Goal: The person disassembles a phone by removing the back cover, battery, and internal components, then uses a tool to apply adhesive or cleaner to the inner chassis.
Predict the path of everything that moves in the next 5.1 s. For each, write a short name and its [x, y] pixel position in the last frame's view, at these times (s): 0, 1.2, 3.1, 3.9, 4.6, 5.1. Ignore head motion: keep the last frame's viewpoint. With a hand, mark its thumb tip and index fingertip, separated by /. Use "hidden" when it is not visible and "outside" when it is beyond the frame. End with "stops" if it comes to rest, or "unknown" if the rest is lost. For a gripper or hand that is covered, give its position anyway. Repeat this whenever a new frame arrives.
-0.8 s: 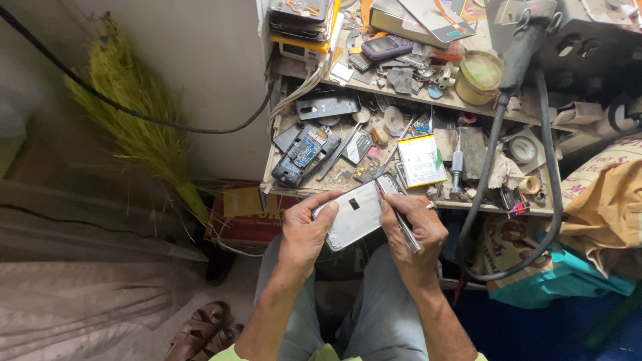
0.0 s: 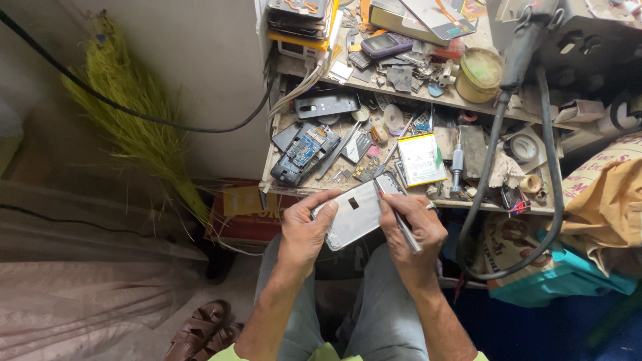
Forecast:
silver phone chassis: [357, 213] [358, 213] hidden [348, 276] [327, 256] [313, 273]
flat metal scraping tool: [400, 221] [400, 222] [431, 171] [408, 158] stops
right hand: [383, 204]/[387, 196] [381, 206]/[385, 196] [414, 166]/[422, 180] [440, 221]/[437, 207] [399, 313]/[379, 297] [502, 191]/[510, 186]

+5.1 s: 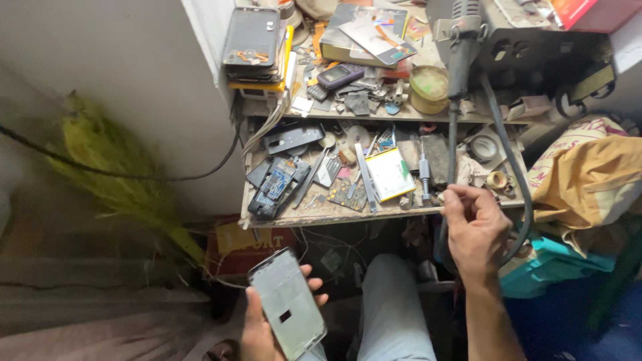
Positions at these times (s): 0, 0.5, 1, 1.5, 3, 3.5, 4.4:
silver phone chassis: [287, 304] [311, 290] [291, 297] [287, 300] [279, 300] [284, 299] [298, 305]
white phone battery with yellow edges: [389, 174] [389, 174] [389, 174] [389, 174] [364, 171] stops
black and red screwdriver bit case: [476, 197] [476, 197] [476, 197] [489, 168] [469, 176] [464, 164] hidden
left hand: [243, 289]/[290, 263] [266, 266]/[301, 234] [251, 284]/[283, 248] [249, 285]/[279, 250] [240, 288]/[271, 251] [248, 286]/[277, 253] [256, 289]/[288, 251]
right hand: [448, 194]/[454, 187] [486, 196]/[481, 196] [512, 199]/[514, 188] [480, 196]/[507, 174] [389, 173]/[391, 168] [460, 178]/[464, 167] [474, 171]/[478, 156]

